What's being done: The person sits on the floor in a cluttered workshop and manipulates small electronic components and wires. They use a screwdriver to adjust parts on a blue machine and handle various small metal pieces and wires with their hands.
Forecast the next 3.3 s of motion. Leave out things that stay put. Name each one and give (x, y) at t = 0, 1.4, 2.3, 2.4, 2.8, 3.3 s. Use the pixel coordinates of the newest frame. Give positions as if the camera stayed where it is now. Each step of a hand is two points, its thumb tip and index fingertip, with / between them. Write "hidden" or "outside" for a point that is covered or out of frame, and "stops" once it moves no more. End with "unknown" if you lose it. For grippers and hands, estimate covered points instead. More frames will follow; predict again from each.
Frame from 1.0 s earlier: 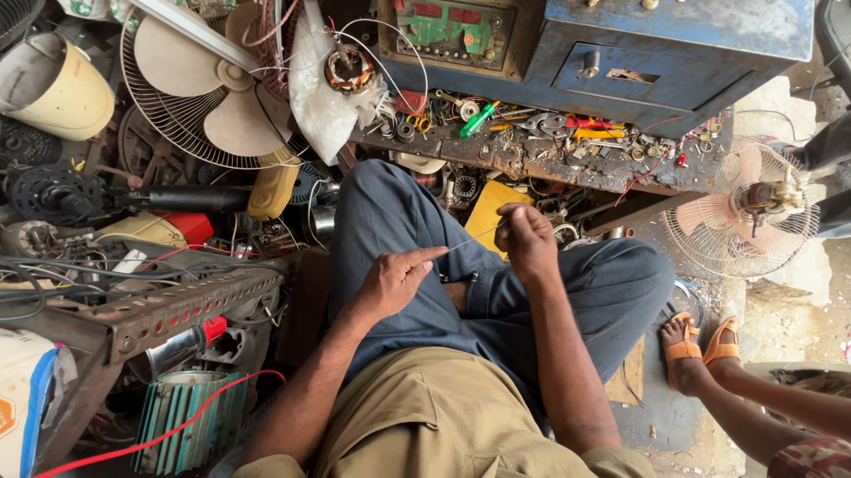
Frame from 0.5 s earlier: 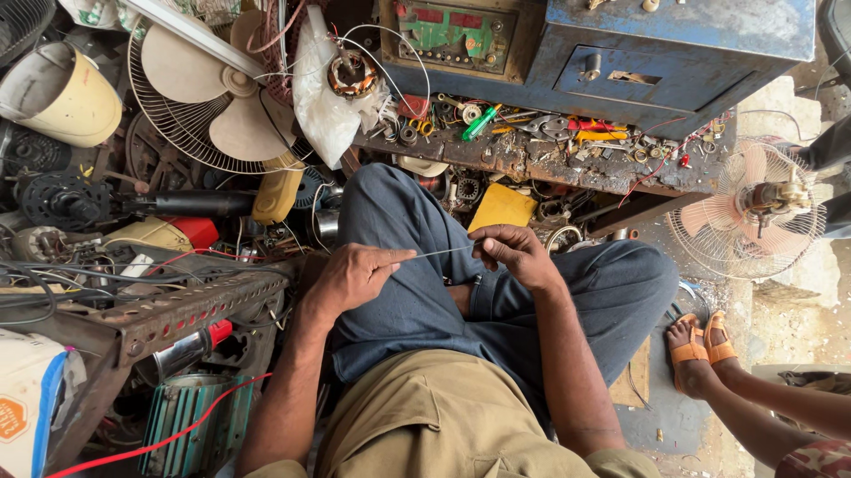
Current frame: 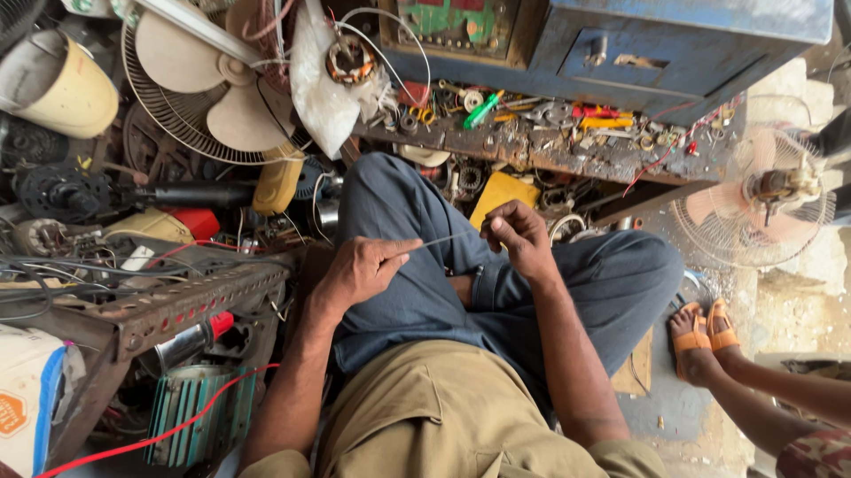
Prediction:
thin metal wire: (444, 239) (386, 272) (363, 243) (364, 241) (389, 235) (380, 235)
left hand: (406, 256)/(417, 239) (430, 263)/(449, 250) (424, 267)/(400, 261) (425, 264)/(401, 260) (426, 248)/(415, 242) (452, 249)/(451, 216)
right hand: (495, 221)/(494, 221) (464, 243)/(462, 248) (433, 273)/(437, 276) (433, 268)/(436, 268) (445, 250)/(447, 248) (455, 240)/(453, 229)

